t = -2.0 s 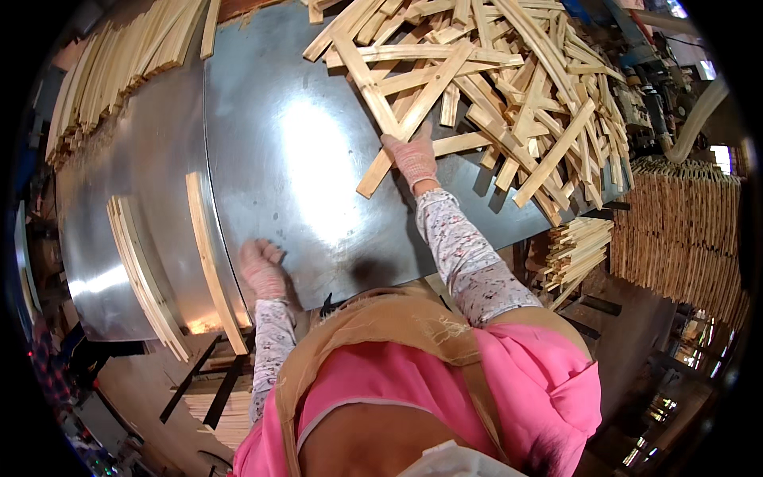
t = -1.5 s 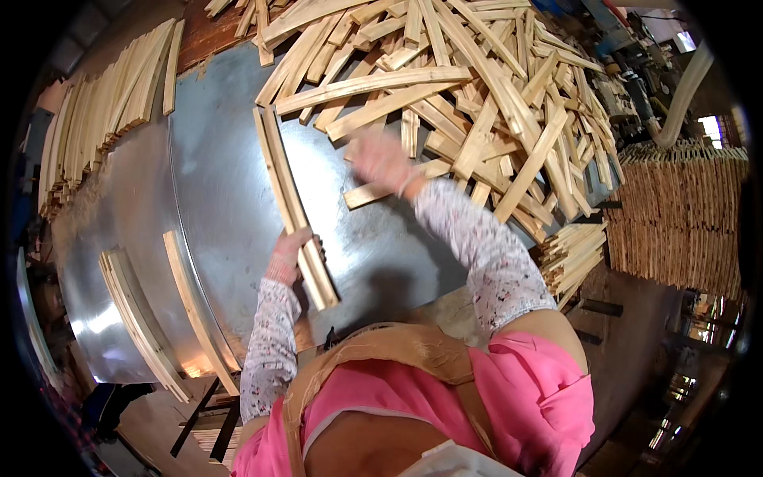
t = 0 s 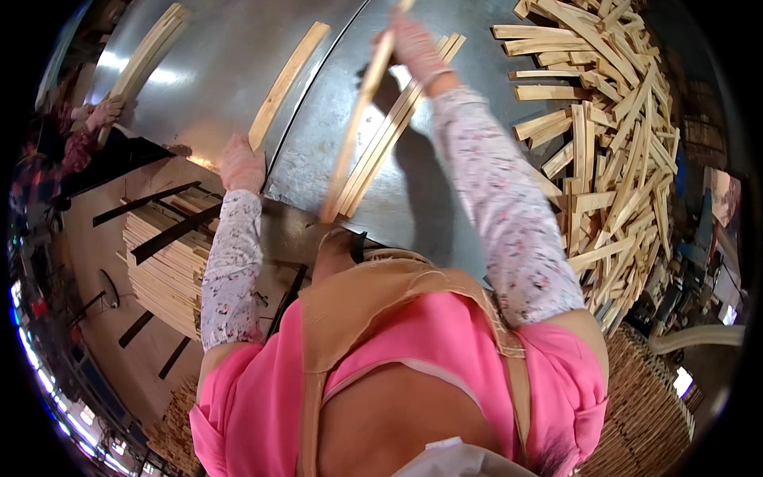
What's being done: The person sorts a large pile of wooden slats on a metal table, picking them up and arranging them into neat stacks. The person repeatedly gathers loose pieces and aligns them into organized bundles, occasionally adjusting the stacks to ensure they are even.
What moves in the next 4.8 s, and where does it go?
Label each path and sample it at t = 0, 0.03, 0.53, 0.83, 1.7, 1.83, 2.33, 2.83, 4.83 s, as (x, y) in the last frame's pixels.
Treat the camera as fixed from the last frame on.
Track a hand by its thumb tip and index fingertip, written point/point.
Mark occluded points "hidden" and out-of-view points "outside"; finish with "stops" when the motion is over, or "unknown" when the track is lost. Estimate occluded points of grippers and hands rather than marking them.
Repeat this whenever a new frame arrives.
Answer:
curved wooden slat: (284, 86) (288, 82) (293, 100) (277, 102) (262, 72) (249, 78) (241, 94) stops
bundle of wooden slats: (387, 137) (387, 137) (387, 137) (397, 129) (396, 115) stops
wooden slat: (361, 113) (349, 111) (301, 77) hidden hidden hidden hidden hidden hidden
wooden slat: (582, 271) (582, 271) (582, 271) (582, 271) (582, 271) (582, 271) (574, 276) (577, 252) hidden
left hand: (270, 139)/(251, 129) (263, 145)/(247, 136) (297, 138)/(277, 122) (283, 119)/(272, 107) (248, 139)/(234, 117) (241, 142)/(223, 118) (528, 229)/(529, 218) (529, 184)/(539, 169) (299, 135)/(280, 107)
right hand: (397, 16)/(389, 33) (374, 21)/(364, 42) (379, 90)/(408, 73) (415, 130)/(419, 137) (297, 107)/(301, 98) (443, 129)/(454, 110) (542, 289)/(553, 293) (562, 267)/(584, 266) (508, 141)/(519, 110)

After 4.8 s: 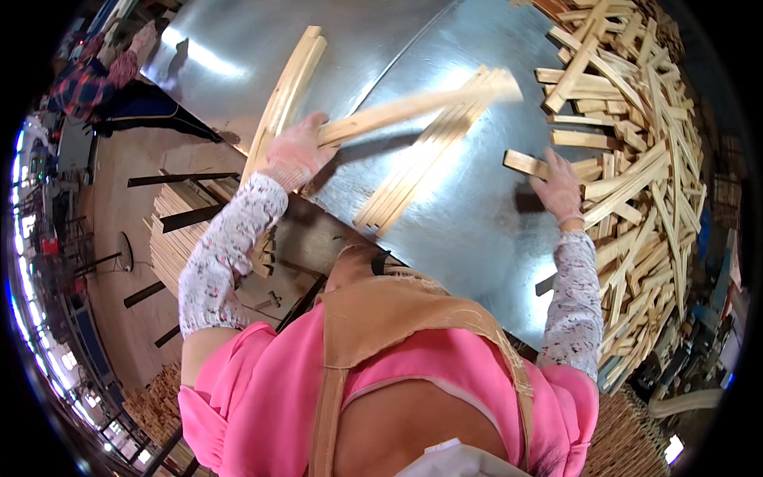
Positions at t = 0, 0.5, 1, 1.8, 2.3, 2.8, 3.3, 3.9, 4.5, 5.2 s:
bundle of wooden slats: (423, 155) (423, 155) (423, 155) (423, 155) (423, 155) (423, 155) (423, 155) (423, 155) (438, 145) (557, 129)
curved wooden slat: (411, 110) (281, 84) (330, 85) (300, 98) (315, 110) (315, 110) (315, 110) (315, 110) (315, 110) hidden
wooden slat: (542, 169) (549, 158) (442, 165) (442, 165) hidden hidden hidden hidden hidden hidden
bunch of wooden slats: hidden hidden hidden (568, 149) (603, 103) (580, 70) (522, 168) (502, 166) hidden hidden
wooden slat: hidden hidden hidden hidden hidden (627, 180) (613, 194) (592, 213) (448, 161) hidden
left hand: (339, 146)/(324, 118) (286, 117)/(296, 123) (368, 134)/(370, 130) (281, 148)/(270, 121) (453, 171)/(459, 147) (494, 202)/(503, 181) (539, 189)/(535, 192) (521, 170)/(515, 195) (393, 169)/(374, 143) (506, 149)/(511, 156)
right hand: (536, 177)/(549, 147) (573, 119)/(577, 105) (406, 109)/(414, 100) (535, 166)/(556, 172) (616, 111)/(621, 108) (605, 183)/(626, 192) (662, 167)/(650, 163) (571, 207)/(603, 210) (431, 177)/(443, 167) (520, 172)/(518, 161)

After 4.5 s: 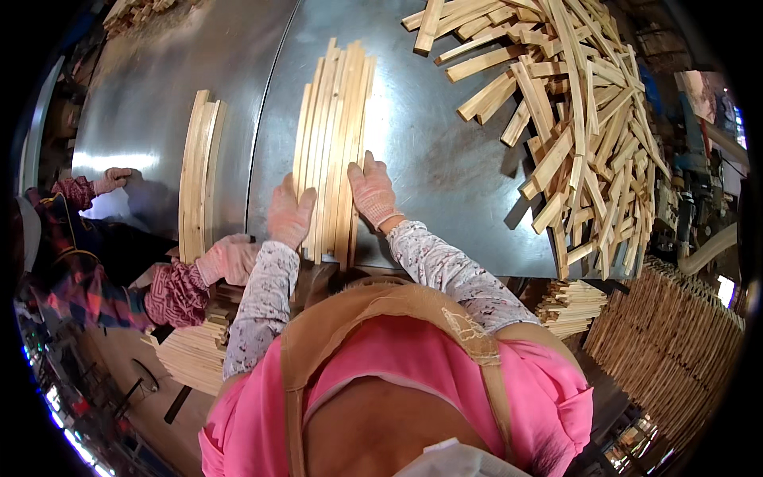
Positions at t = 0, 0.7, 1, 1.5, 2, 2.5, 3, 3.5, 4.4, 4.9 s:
bundle of wooden slats: (334, 149) (400, 81) (400, 81) hidden hidden hidden hidden hidden hidden hidden
bundle of wooden slats: hidden (419, 48) (430, 110) (484, 99) (394, 128) (401, 128) (427, 115) (334, 138) (302, 167) (294, 170)
wooden slat: hidden hidden (577, 76) (517, 106) hidden hidden hidden hidden hidden hidden
wooden slat: hidden hidden hidden hidden (583, 128) (414, 118) hidden hidden hidden hidden
bunch of wooden slats: hidden hidden hidden hidden hidden (586, 55) (550, 63) (453, 97) (314, 165) hidden
left hand: (311, 190)/(285, 176) (399, 116)/(409, 119) (443, 137)/(438, 130) (498, 100)/(490, 107) (396, 154)/(377, 128) (411, 139)/(406, 128) (450, 149)/(414, 111) (339, 151)/(338, 128) (279, 170)/(300, 162) (279, 153)/(292, 140)
right hand: (349, 179)/(356, 163) (426, 128)/(419, 119) (568, 100)/(591, 91) (516, 149)/(521, 142) (583, 155)/(597, 136) (483, 80)/(478, 68) (541, 99)/(568, 84) (460, 107)/(458, 96) (329, 174)/(338, 160) (318, 178)/(328, 152)

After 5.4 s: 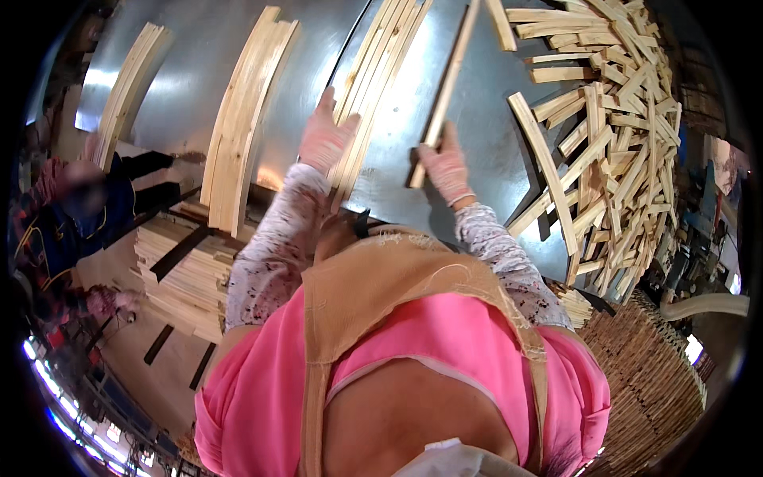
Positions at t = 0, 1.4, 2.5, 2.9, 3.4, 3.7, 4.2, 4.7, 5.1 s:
bundle of wooden slats: (370, 89) (370, 89) (370, 89) (370, 89) (370, 89) (370, 89) (370, 89) (383, 109) (388, 91)
wooden slat: (447, 89) (451, 85) (406, 112) (406, 112) hidden hidden hidden hidden hidden
stack of curved wooden slats: (242, 119) (242, 119) (241, 120) (255, 105) (268, 77) (261, 83) (272, 99) (263, 86) (253, 109)
curved wooden slat: (545, 167) (545, 167) (545, 167) (550, 156) (502, 150) (408, 109) (389, 99) hidden hidden
left hand: (359, 114)/(332, 89) (363, 111)/(352, 96) (276, 142)/(255, 130) (277, 144)/(252, 122) (264, 139)/(229, 112) (260, 146)/(230, 114) (380, 112)/(371, 68) (266, 147)/(226, 122) (371, 167)/(348, 116)
right hand: (420, 148)/(440, 126) (438, 83)/(437, 87) (413, 98)/(421, 75) (548, 169)/(572, 158) (502, 121)/(503, 120) (406, 102)/(419, 101) (420, 117)/(417, 100) (396, 110)/(426, 93) (394, 106)/(401, 94)

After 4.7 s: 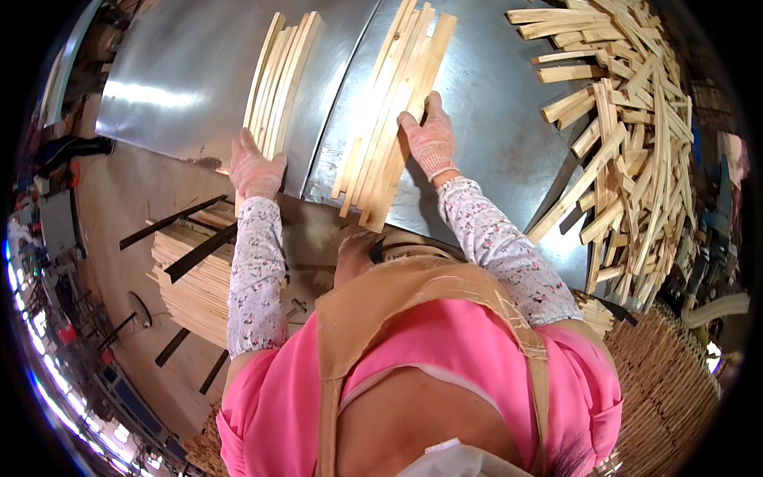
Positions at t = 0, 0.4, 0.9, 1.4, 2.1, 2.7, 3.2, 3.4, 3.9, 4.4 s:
bundle of wooden slats: (391, 113) (394, 95) (387, 101) stops
stack of curved wooden slats: (274, 95) (266, 116) (266, 116) (266, 116) (266, 116) (266, 116) (266, 116) (266, 116) hidden hidden
bunch of wooden slats: (578, 185) (578, 185) (552, 174) (549, 148) (530, 136) (473, 106) (467, 105) (468, 113) stops
curved wooden slat: hidden hidden hidden hidden (584, 234) (530, 197) (549, 184) (517, 138) (299, 84) (324, 94)
left hand: (280, 155)/(240, 130) (383, 171)/(357, 122) (525, 184)/(516, 174) (545, 187)/(535, 183) (549, 135)/(536, 132) (464, 144)/(442, 135) (475, 163)/(446, 126) (472, 164)/(462, 128) (279, 162)/(262, 152) (535, 113)/(522, 103)
right hand: (404, 114)/(434, 96) (403, 110)/(409, 98) (545, 185)/(556, 174) (644, 156)/(655, 158) (575, 184)/(564, 183) (507, 161)/(507, 165) (530, 151)/(526, 149) (498, 140)/(493, 124) (566, 113)/(581, 106) (590, 113)/(580, 120)

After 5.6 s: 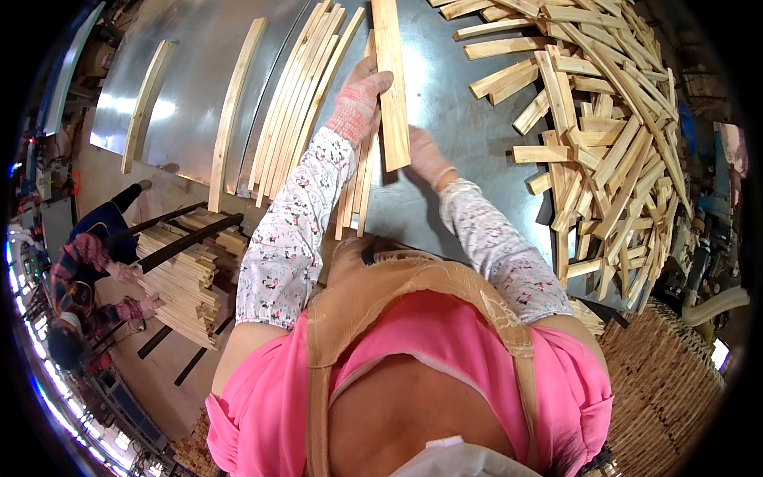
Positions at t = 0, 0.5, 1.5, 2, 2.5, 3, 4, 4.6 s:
wooden slat: (390, 78) (535, 212) (583, 320) hidden hidden hidden hidden hidden
curved wooden slat: hidden hidden (618, 270) (598, 309) (573, 321) hidden hidden hidden
wooden slat: hidden hidden hidden hidden hidden hidden (538, 209) (375, 124)
wooden slat: hidden hidden hidden hidden hidden hidden (587, 237) (580, 169)
left hand: (396, 72)/(395, 55) (440, 147)/(467, 117) (606, 251)/(616, 238) (582, 309)/(575, 296) (552, 315)/(556, 304) (575, 254)/(581, 237) (460, 246)/(459, 222) (365, 213)/(349, 213)
right hand: (397, 128)/(393, 127) (554, 233)/(558, 212) (576, 307)/(571, 309) (597, 326)/(594, 328) (569, 316)/(561, 316) (531, 319)/(531, 317) (561, 284)/(569, 279) (569, 224)/(566, 211)

